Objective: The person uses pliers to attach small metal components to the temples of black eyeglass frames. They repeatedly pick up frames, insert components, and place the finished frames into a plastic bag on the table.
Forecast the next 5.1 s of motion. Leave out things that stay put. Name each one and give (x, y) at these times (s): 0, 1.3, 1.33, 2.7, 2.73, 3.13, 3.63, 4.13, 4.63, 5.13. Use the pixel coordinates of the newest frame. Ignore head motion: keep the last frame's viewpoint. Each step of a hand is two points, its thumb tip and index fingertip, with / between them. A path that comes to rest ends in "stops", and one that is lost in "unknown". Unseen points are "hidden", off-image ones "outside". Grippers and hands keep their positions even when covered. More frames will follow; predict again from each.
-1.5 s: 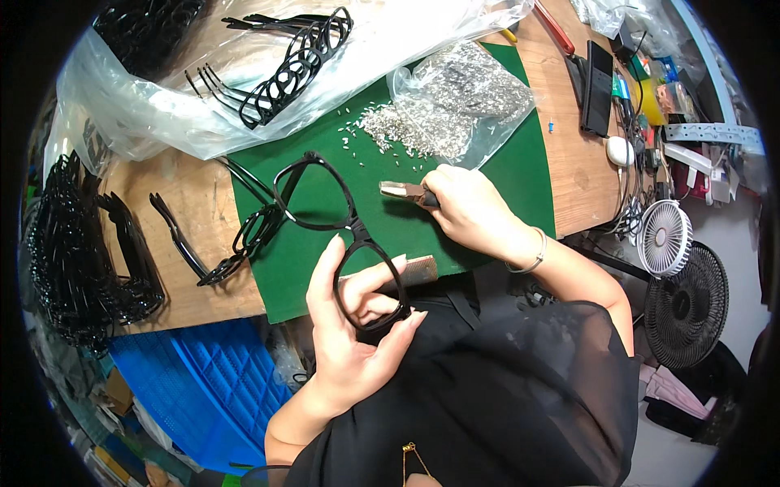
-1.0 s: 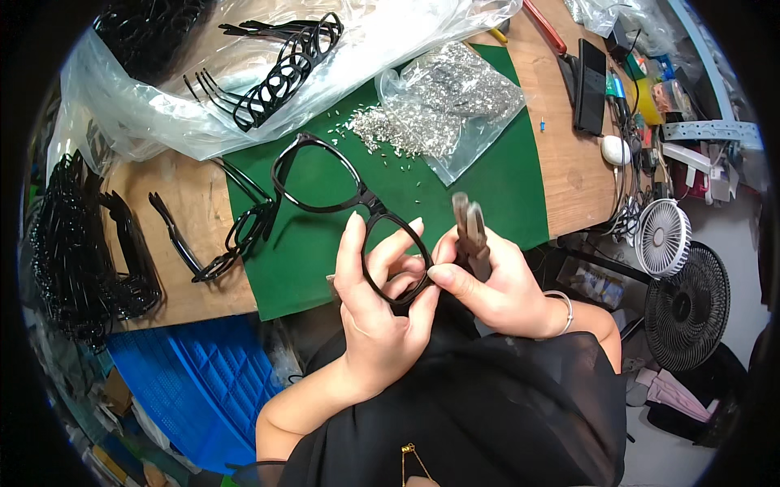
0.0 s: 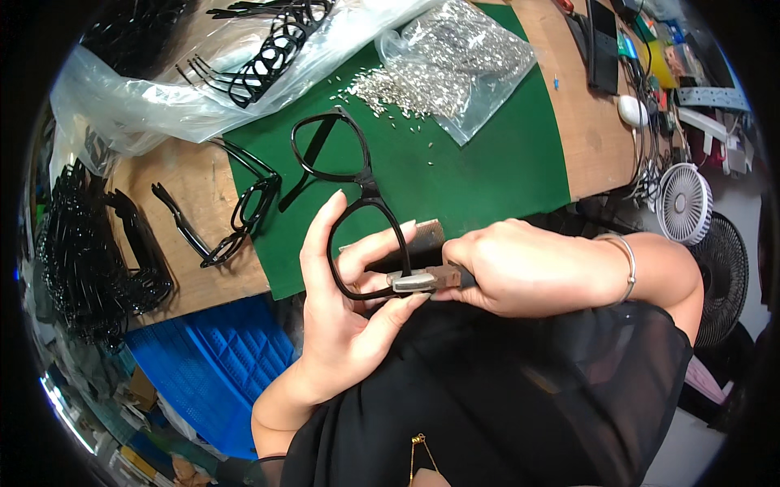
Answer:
metal pliers: (436, 278) (426, 200) (428, 199) (428, 202) (428, 202) (429, 207) (432, 282) (422, 282) (414, 234) (407, 182)
black eyeglass frame: (368, 186) (374, 257) (373, 258) (381, 283) (381, 283) (372, 299) (362, 325) (375, 329) (259, 212) (248, 221)
left hand: (424, 296)/(330, 192) (408, 277)/(381, 234) (410, 277)/(381, 233) (421, 311)/(400, 256) (421, 310)/(400, 256) (420, 334)/(402, 271) (398, 354)/(395, 302) (397, 335)/(391, 307) (288, 240)/(268, 204) (286, 49)/(267, 37)
right hand: (449, 297)/(470, 275) (395, 225)/(401, 225) (394, 225)/(401, 225) (394, 245)/(405, 240) (393, 245)/(404, 240) (398, 268)/(403, 252) (434, 306)/(431, 279) (418, 282)/(429, 266) (408, 253)/(410, 228) (417, 202)/(417, 178)

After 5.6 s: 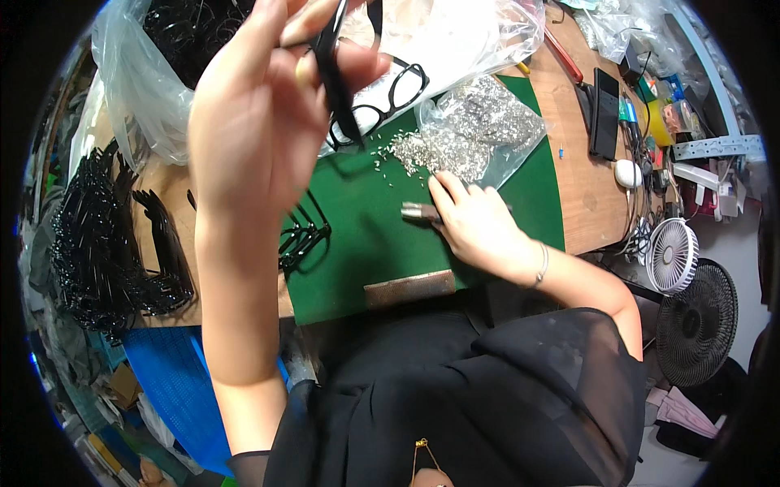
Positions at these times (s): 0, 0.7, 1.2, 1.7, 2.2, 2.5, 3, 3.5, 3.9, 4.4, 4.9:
metal pliers: (428, 213) (436, 193) (506, 262) (479, 262) (454, 314) (450, 312) (442, 260) (435, 222) (468, 259) (471, 257) (465, 247)
black eyeglass frame: (327, 49) (394, 240) (431, 213) (430, 227) (410, 236) (422, 237) (391, 280) (395, 315) (424, 308) stops
left hand: (261, 22)/outside (436, 331)/(358, 244) (466, 290)/(412, 225) (464, 312)/(400, 230) (436, 326)/(375, 238) (434, 322)/(379, 237) (416, 352)/(344, 271) (411, 335)/(406, 322) (439, 327)/(421, 281) (446, 332)/(425, 283) (444, 333)/(424, 283)
right hand: (448, 225)/(443, 189) (451, 206)/(454, 195) (473, 278)/(477, 274) (457, 307)/(450, 294) (458, 339)/(464, 321) (457, 336)/(470, 315) (451, 270)/(455, 227) (455, 231)/(453, 219) (436, 280)/(442, 272) (439, 279)/(440, 270) (435, 278)/(431, 263)

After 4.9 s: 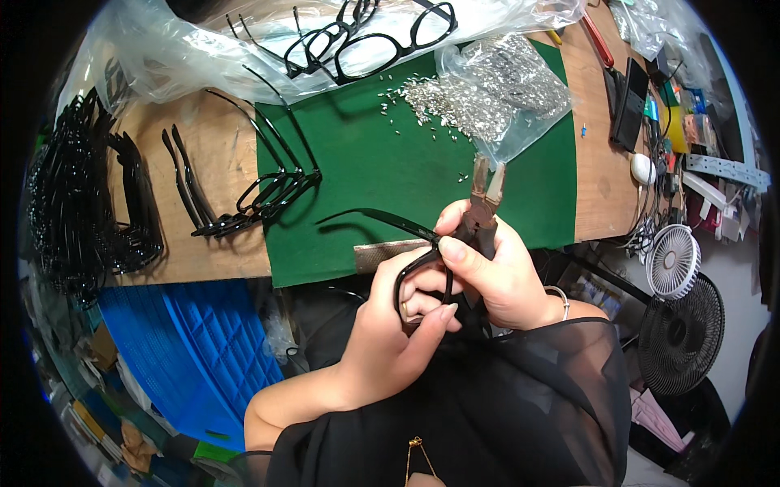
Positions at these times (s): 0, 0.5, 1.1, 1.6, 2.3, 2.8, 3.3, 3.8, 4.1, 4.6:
metal pliers: (481, 213) (442, 298) (464, 273) (454, 231) (462, 213) (458, 169) (539, 231) (529, 221) (510, 261) (460, 290)
black eyeglass frame: (424, 278) (388, 328) (377, 320) (278, 188) (263, 202) (254, 213) stops
black eyeglass frame: (405, 50) (405, 50) (405, 50) (405, 50) (402, 6) (383, 213) (442, 158) (456, 158) (425, 175) (423, 189)
left hand: (445, 311)/(427, 250) (412, 355)/(412, 309) (386, 327)/(391, 291) (282, 197)/(265, 160) outside (433, 334)/(335, 203) (472, 270)/(420, 162) (482, 267)/(446, 163) (456, 299)/(401, 176) (452, 303)/(391, 182)
right hand: (444, 246)/(438, 227) (445, 316)/(443, 292) (454, 296)/(463, 266) (444, 255)/(449, 229) (475, 223)/(475, 187) (464, 186)/(474, 178) (493, 239)/(497, 237) (494, 245)/(495, 242) (487, 303)/(481, 279) (467, 315)/(489, 297)

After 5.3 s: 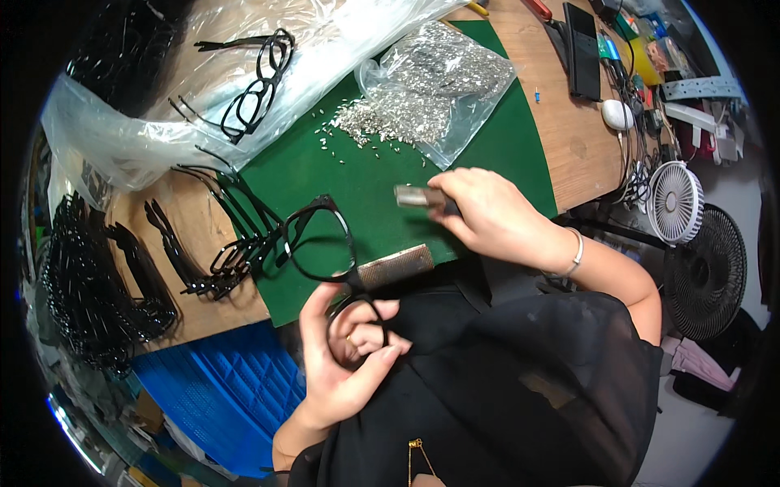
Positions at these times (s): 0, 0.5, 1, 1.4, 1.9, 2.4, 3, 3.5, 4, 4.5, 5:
metal pliers: (431, 197) (414, 191) (427, 213) (440, 277) (414, 311) (428, 251) (423, 231) (424, 202) (413, 222) (411, 180) (422, 162)
black eyeglass frame: (241, 265) (241, 265) (241, 265) (241, 265) (241, 265) (241, 265) (214, 293) hidden hidden hidden hidden
black eyeglass frame: (353, 284) (379, 289) (395, 288) (367, 326) (385, 349) (336, 301) (208, 298) hidden hidden hidden hidden
black eyeglass frame: (258, 82) (258, 82) (258, 82) (258, 82) (258, 82) (258, 82) (258, 82) (258, 82) (231, 34) (194, 248) (305, 237)
small stack of black eyeglass frames: (232, 279) (232, 279) (232, 279) (232, 279) (232, 279) (232, 279) (212, 303) hidden hidden hidden hidden
left hand: (395, 352)/(324, 270) (397, 308)/(387, 284) (420, 304)/(389, 259) (393, 351)/(375, 300) (396, 358)/(391, 330) (350, 307)/(339, 273) (206, 306)/(200, 281) (169, 258)/(161, 228) (204, 49)/(211, 44) (276, 342)/(189, 241) (377, 316)/(271, 241)
right hand: (442, 216)/(439, 192) (429, 203)/(431, 191) (393, 253)/(401, 244) (423, 302)/(425, 280) (416, 312)/(416, 290) (419, 288)/(416, 261) (409, 266)/(411, 249) (416, 230)/(415, 212) (433, 226)/(422, 186) (420, 197)/(425, 185) (411, 188)/(421, 175)

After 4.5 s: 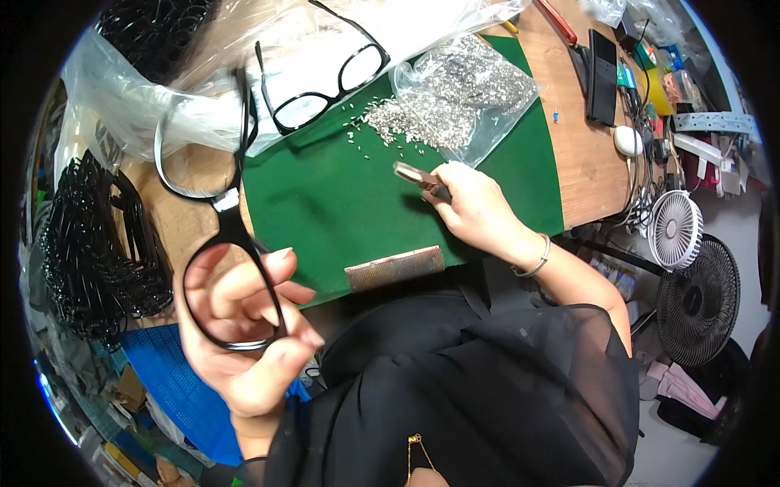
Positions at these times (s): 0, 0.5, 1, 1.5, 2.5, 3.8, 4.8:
metal pliers: (429, 183) (442, 166) (420, 188) (430, 222) (428, 299) (443, 163) (440, 186)
black eyeglass frame: (229, 217) (333, 223) (332, 200) (342, 201) (344, 210) (362, 287) (381, 279)
left hand: (300, 324)/(213, 213) (390, 310)/(294, 225) (402, 290)/(305, 209) (408, 281)/(321, 216) (393, 316)/(309, 218) (365, 315)/(352, 268) (400, 301)/(382, 258)
right hand: (436, 200)/(441, 190) (428, 190)/(439, 179) (427, 203)/(433, 192) (402, 267)/(403, 260) (421, 329)/(424, 302) (446, 177)/(456, 170) (440, 201)/(441, 190)

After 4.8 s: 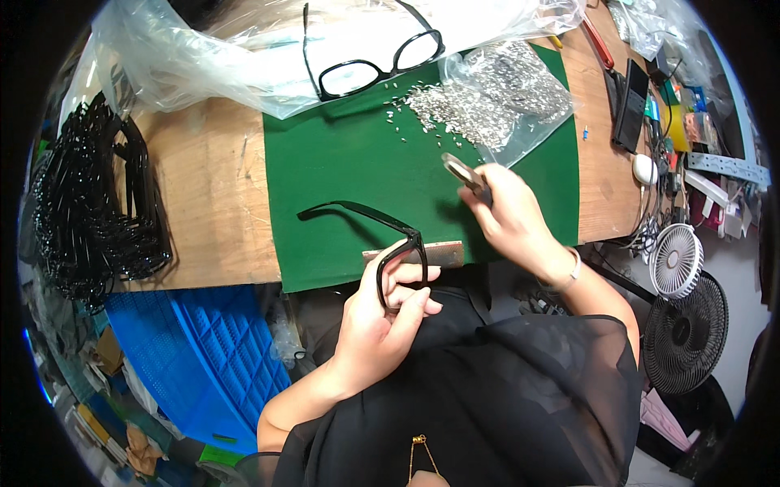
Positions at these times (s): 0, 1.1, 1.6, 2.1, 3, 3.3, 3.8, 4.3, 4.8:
metal pliers: (473, 181) (467, 261) (432, 289) (429, 249) (470, 155) (451, 154) (512, 206) (505, 232) (464, 264)
black eyeglass frame: (402, 268) (375, 306) (390, 326) (259, 222) (259, 230) stops
black eyeglass frame: (388, 74) (388, 74) (388, 74) (388, 74) (393, 203) (395, 203) (416, 164) (398, 161) (407, 161)
left hand: (422, 292)/(409, 246) (405, 334)/(395, 277) (397, 337)/(403, 310) (269, 230)/(268, 200) (418, 315)/(367, 222) (435, 321)/(339, 192) (458, 254)/(398, 175) (444, 276)/(369, 169) (448, 272)/(373, 162)
right hand: (470, 197)/(473, 185) (444, 282)/(445, 255) (429, 287)/(444, 272) (432, 265)/(440, 242) (474, 177)/(479, 167) (462, 174)/(469, 164) (468, 241)/(470, 231) (475, 278)/(469, 253) (462, 293)/(482, 270)

